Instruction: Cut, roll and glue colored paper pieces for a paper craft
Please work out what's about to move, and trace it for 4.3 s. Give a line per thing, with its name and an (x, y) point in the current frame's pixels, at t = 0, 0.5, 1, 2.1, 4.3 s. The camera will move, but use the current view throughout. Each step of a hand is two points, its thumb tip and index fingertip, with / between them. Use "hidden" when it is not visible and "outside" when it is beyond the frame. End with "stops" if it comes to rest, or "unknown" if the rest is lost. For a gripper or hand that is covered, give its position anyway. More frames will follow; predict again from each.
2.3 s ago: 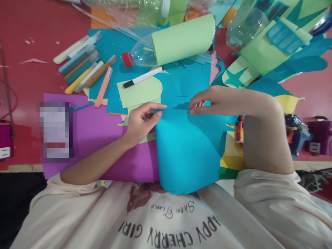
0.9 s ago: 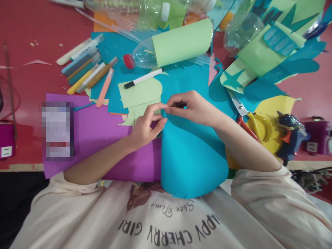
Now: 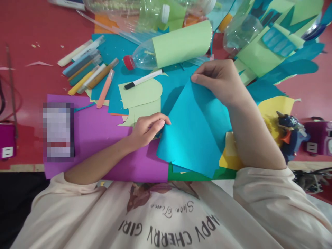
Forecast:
large turquoise paper sheet: (193, 128) (193, 126) (194, 122) (200, 115) (133, 64)
left hand: (164, 121)/(170, 127) (159, 119)/(162, 134) (160, 131)/(151, 143) (162, 125)/(158, 132) (151, 108)/(153, 109)
right hand: (189, 79)/(193, 83) (190, 79)/(194, 81) (191, 80)/(196, 80) (201, 69)/(206, 75) (239, 75)/(242, 38)

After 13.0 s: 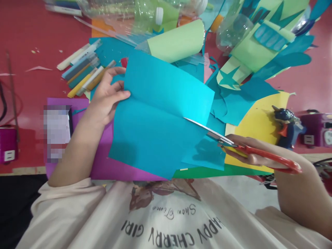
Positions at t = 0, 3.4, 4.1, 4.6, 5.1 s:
large turquoise paper sheet: (158, 113) (153, 118) (154, 117) (157, 120) (161, 123)
red and yellow handled scissors: (230, 143) (215, 144) (212, 144) stops
left hand: (133, 92)/(124, 71) (136, 116)/(133, 91) (136, 115)/(135, 91) (139, 114)/(141, 94) (143, 116)/(146, 96)
right hand: (264, 148)/(232, 149) (227, 159)/(208, 151) unknown

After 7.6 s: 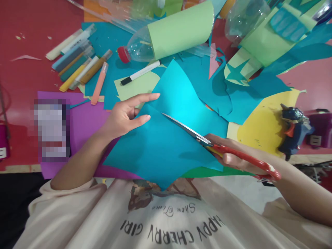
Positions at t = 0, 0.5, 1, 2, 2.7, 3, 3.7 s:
red and yellow handled scissors: (209, 143) (207, 144) (205, 144) (204, 146) (200, 146) (198, 144) (196, 144)
right hand: (224, 160)/(205, 153) (219, 166)/(204, 153) (218, 164)/(206, 155) (215, 168)/(198, 153) (209, 165)/(196, 152) (206, 165)/(193, 151) (203, 161)/(190, 149)

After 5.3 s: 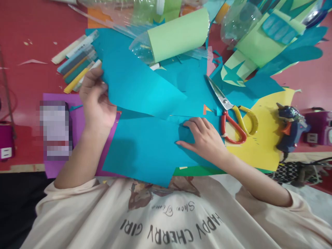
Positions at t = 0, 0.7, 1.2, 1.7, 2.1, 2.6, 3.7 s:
large turquoise paper sheet: (145, 147) (177, 134) stops
narrow turquoise paper rectangle: (137, 82) (150, 115) (167, 102) (173, 107) (167, 110) (160, 85) (167, 118)
left hand: (108, 86)/(99, 75) (132, 107)/(136, 103) (137, 82)/(140, 71) (152, 111)/(161, 106) (157, 116)/(160, 110) (156, 107)/(151, 96) (156, 113)/(160, 104)
right hand: (175, 141)/(182, 127) (196, 107)/(198, 97) (169, 111)/(182, 126) (178, 106)/(186, 117) (178, 107)/(179, 114) (193, 101)/(182, 83) (176, 109)/(177, 106)

